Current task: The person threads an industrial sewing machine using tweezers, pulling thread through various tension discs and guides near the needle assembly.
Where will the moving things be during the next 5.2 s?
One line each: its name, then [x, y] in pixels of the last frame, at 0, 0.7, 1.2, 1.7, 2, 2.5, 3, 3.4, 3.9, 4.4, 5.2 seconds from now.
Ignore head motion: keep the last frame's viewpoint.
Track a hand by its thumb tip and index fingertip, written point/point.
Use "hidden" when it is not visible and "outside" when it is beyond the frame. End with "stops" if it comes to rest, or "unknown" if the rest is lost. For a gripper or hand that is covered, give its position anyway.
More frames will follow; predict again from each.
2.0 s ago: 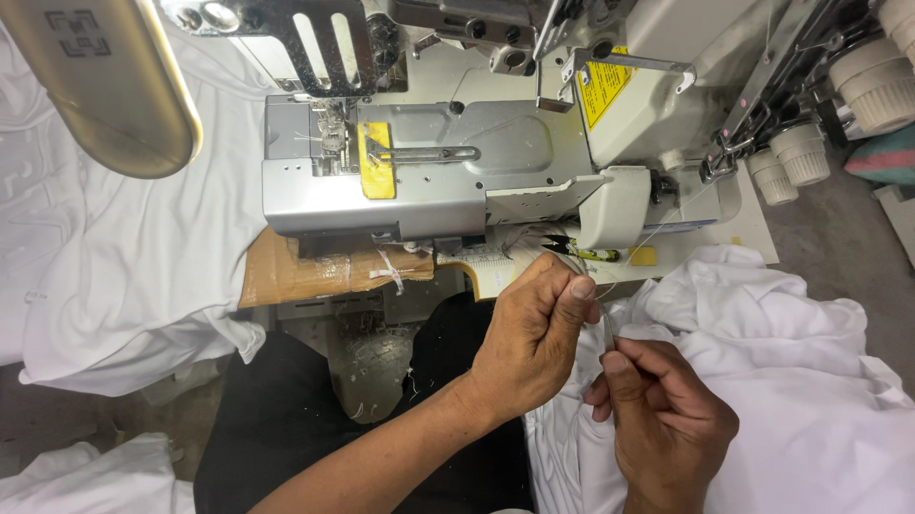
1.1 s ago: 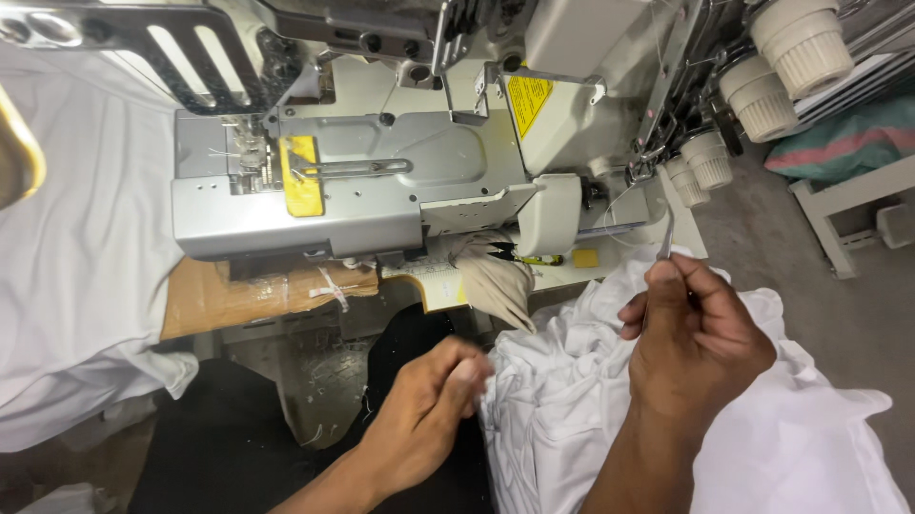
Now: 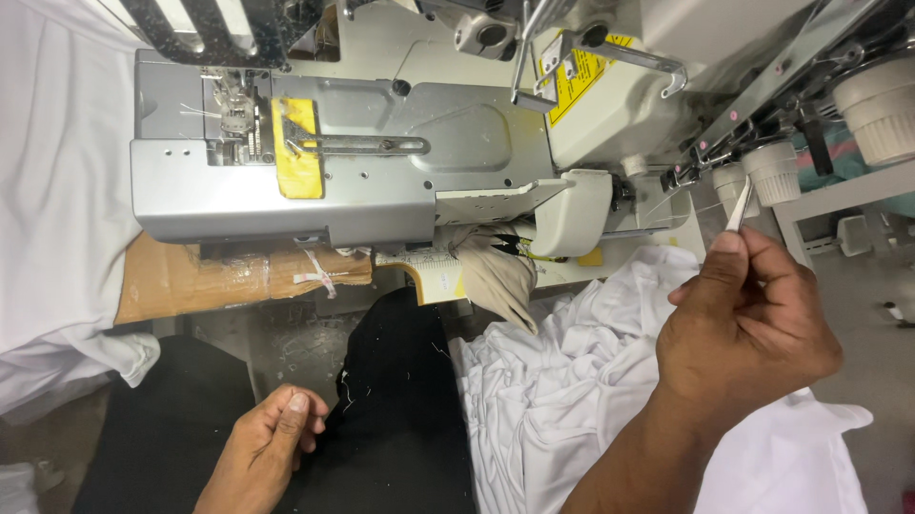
curved metal tweezers: [732, 227] [734, 226] [728, 222] [716, 254] [652, 312] [624, 330] [595, 347] [576, 357] [566, 355] [583, 348] [716, 239]
white sewing thread: [693, 211] [686, 216] [687, 213] [675, 222] [628, 245] [631, 245] [618, 253] [609, 257] [607, 261] [613, 266] [677, 213]
left hand: [303, 395]/[330, 422] [301, 396]/[329, 421] [299, 396]/[329, 422] [332, 399]/[344, 398] [558, 344]/[548, 286] [613, 290]/[605, 297] [561, 288]/[572, 324] [538, 286]/[549, 327] [540, 294]/[551, 331] [545, 300]/[555, 336] [508, 351]/[505, 366]
right hand: [734, 238]/[732, 230] [738, 232]/[737, 225] [733, 229]/[731, 225] [712, 263]/[710, 257] [656, 315]/[658, 313] [628, 339]/[638, 326] [599, 356]/[608, 341] [578, 367]/[586, 349] [571, 367]/[579, 351] [586, 357]/[590, 350] [714, 250]/[715, 240]

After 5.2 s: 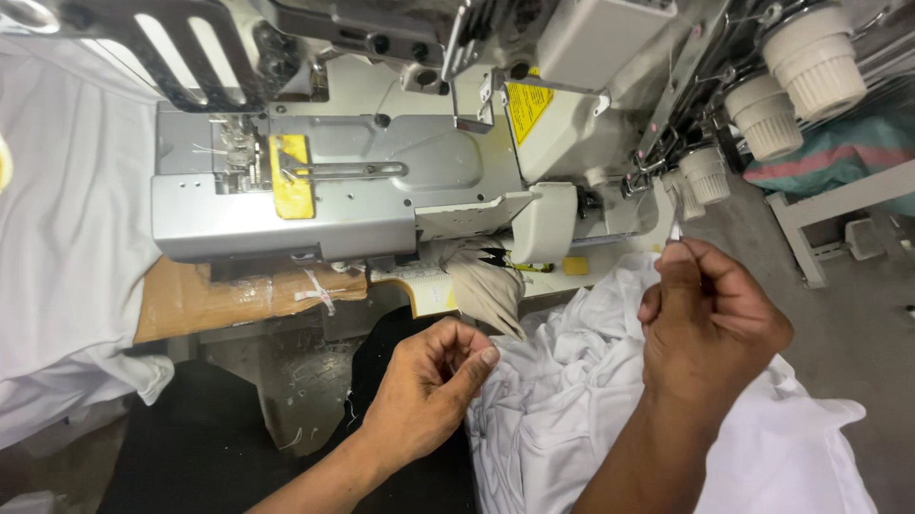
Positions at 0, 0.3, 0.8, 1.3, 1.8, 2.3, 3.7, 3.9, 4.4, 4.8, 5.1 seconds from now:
curved metal tweezers: [675, 237] [678, 232] [679, 224] [686, 223] [695, 225] [689, 222] [693, 223] [695, 225] [649, 294] [649, 293] [641, 297]
white sewing thread: [638, 216] [645, 209] [654, 206] [659, 202] [663, 202] [660, 204] [660, 205] [662, 204] [639, 216] [608, 234] [632, 221]
left hand: [492, 352]/[489, 366] [470, 363]/[469, 376] [465, 364]/[465, 377] [461, 364]/[460, 379] [457, 365]/[458, 379] [453, 363]/[453, 378] [450, 364]/[448, 377] [450, 363]/[449, 378] [609, 271]/[612, 228] [578, 260]/[578, 280] [604, 249]/[607, 250]
right hand: [674, 247]/[674, 238] [675, 238]/[674, 235] [676, 229]/[667, 233] [684, 234]/[678, 228] [697, 236]/[685, 236] [689, 232]/[682, 230] [696, 229]/[684, 234] [698, 236]/[688, 234] [656, 296]/[654, 296] [654, 297]/[652, 297] [644, 296]/[644, 295]

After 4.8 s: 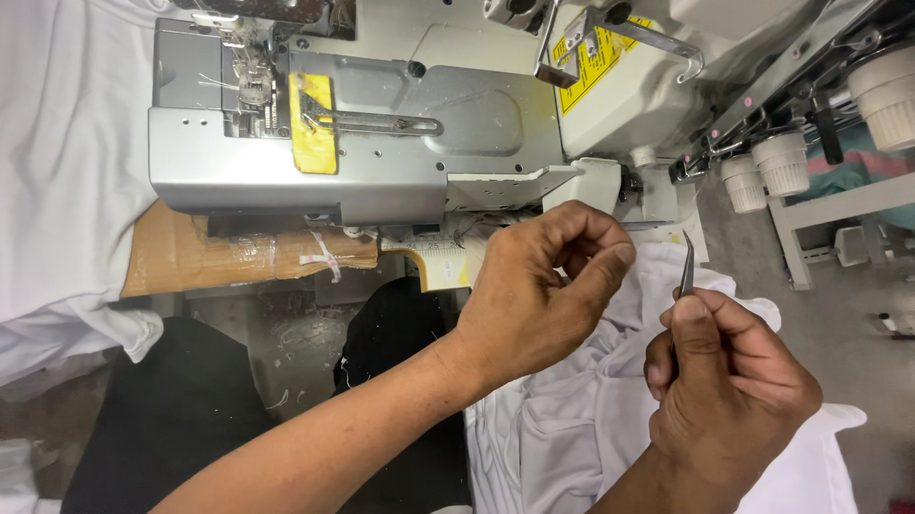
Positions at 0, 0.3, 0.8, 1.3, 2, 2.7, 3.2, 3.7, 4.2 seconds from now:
curved metal tweezers: [686, 290] [678, 293] [729, 244] [738, 219] [735, 213] [728, 213] [723, 213] [724, 216] [607, 360]
white sewing thread: [665, 224] [685, 211] [697, 203] [706, 201] [704, 205] [704, 206] [701, 206] [700, 205] [685, 212]
left hand: [625, 250]/[623, 272] [660, 241]/[659, 241] [658, 269]/[651, 289] [562, 311]/[558, 328] [518, 326]/[517, 340] [506, 330]/[504, 346] [505, 330]/[504, 346] [504, 332]/[502, 348] [656, 238]/[670, 253]
right hand: [693, 294]/[688, 293] [683, 293]/[680, 291] [726, 258]/[714, 254] [739, 229]/[727, 226] [738, 227]/[712, 231] [725, 224]/[705, 228] [723, 225]/[699, 232] [721, 233]/[705, 231] [609, 368]/[614, 360]

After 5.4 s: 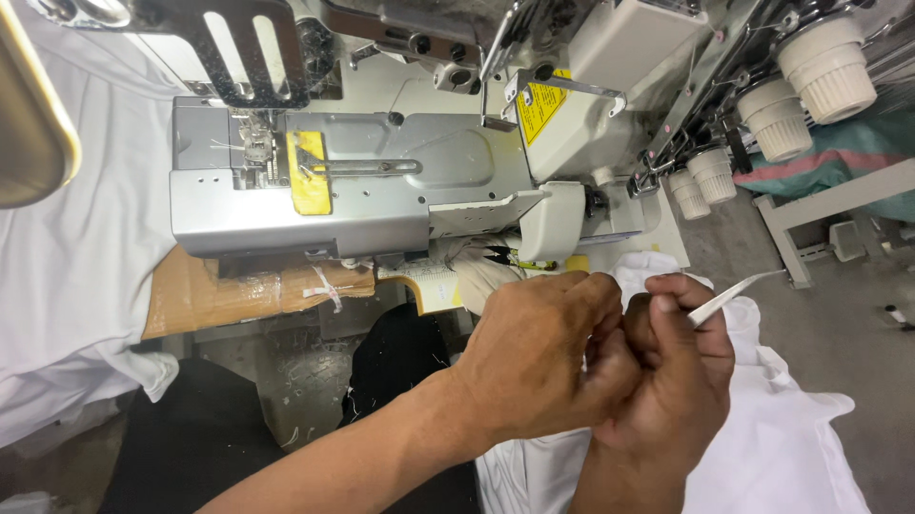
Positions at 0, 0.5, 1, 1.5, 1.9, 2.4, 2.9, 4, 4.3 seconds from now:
curved metal tweezers: [701, 314] [718, 355] [688, 303] [699, 305] [657, 331] [566, 343] [565, 337] [690, 251] [687, 236]
white sewing thread: [633, 236] [646, 245] [647, 247] [603, 288] [609, 245] [597, 248] [583, 257] [658, 211] [660, 208]
left hand: [609, 347]/[595, 338] [628, 306]/[664, 279] [632, 316]/[656, 297] [584, 282]/[578, 305] [565, 260]/[547, 310] [550, 270]/[562, 296] [541, 276]/[552, 296] [503, 347]/[517, 350] [487, 359]/[499, 365]
right hand: [666, 302]/[656, 294] [667, 315]/[665, 304] [657, 292]/[645, 296] [635, 277]/[646, 281] [688, 328]/[636, 280] [565, 354]/[574, 337] [561, 349]/[574, 335] [687, 258]/[694, 253] [681, 240]/[687, 232]

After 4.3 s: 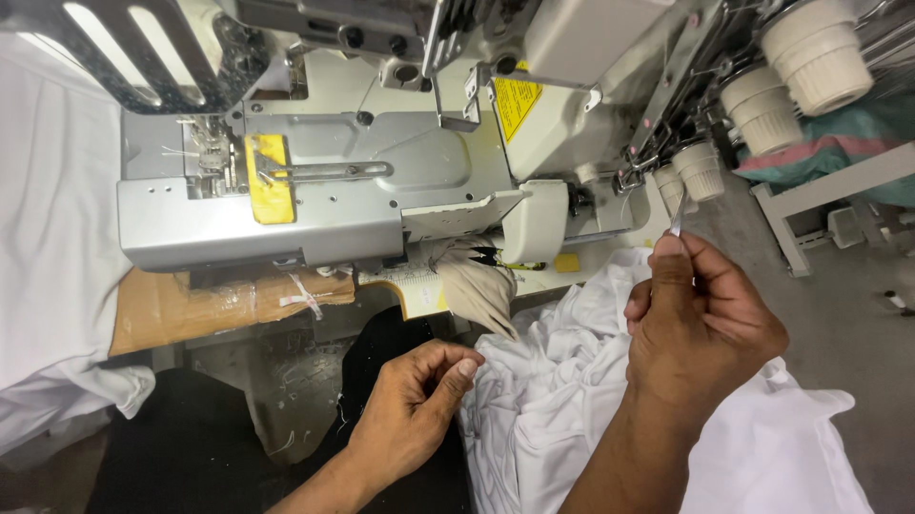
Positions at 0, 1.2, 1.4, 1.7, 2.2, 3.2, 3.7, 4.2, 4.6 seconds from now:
curved metal tweezers: [673, 233] [675, 217] [676, 217] [676, 218] [673, 217] [660, 235] [650, 222] stops
white sewing thread: [645, 204] [650, 211] [642, 199] [639, 196] [638, 194] [633, 192] stops
left hand: [470, 364]/[484, 369] [463, 370]/[475, 376] [462, 369]/[474, 376] [460, 369]/[473, 373] [460, 370]/[472, 377] [454, 370]/[466, 379] stops
right hand: [668, 237]/[674, 229] [668, 224]/[665, 220] [668, 224]/[665, 220] [669, 224]/[663, 223] [667, 225]/[655, 227] [654, 239]/[657, 233] [645, 228]/[635, 226] stops

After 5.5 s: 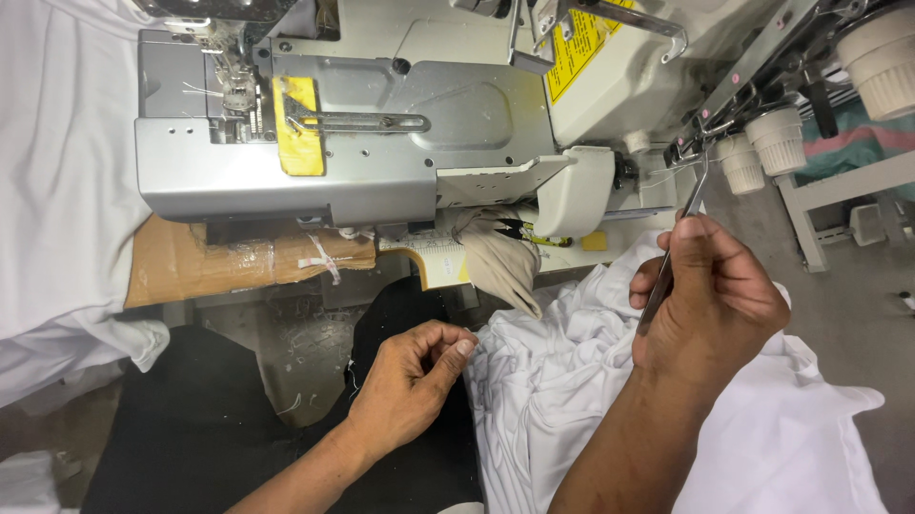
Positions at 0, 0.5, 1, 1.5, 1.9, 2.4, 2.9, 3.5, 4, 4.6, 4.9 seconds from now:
curved metal tweezers: [685, 221] [681, 209] [679, 220] [682, 216] [684, 208] [685, 209] [681, 203] [680, 201] [681, 202] [680, 198] [666, 196]
left hand: [468, 344]/[480, 351] [467, 345]/[477, 351] [466, 345]/[475, 358] [466, 346]/[476, 355] [464, 348]/[475, 357] [464, 347]/[472, 356] [464, 349]/[471, 355] [464, 352]/[471, 357] [464, 351]/[469, 357] [461, 351]/[463, 359] [461, 349]/[461, 357]
right hand: [693, 214]/[673, 229] [689, 202]/[675, 209] [683, 217]/[682, 211] [691, 210]/[682, 210] [693, 203]/[681, 204] [695, 202]/[680, 206] [693, 199]/[677, 204] [691, 197]/[674, 198] [692, 200]/[673, 199] [690, 198]/[671, 197] [677, 195]/[657, 194]

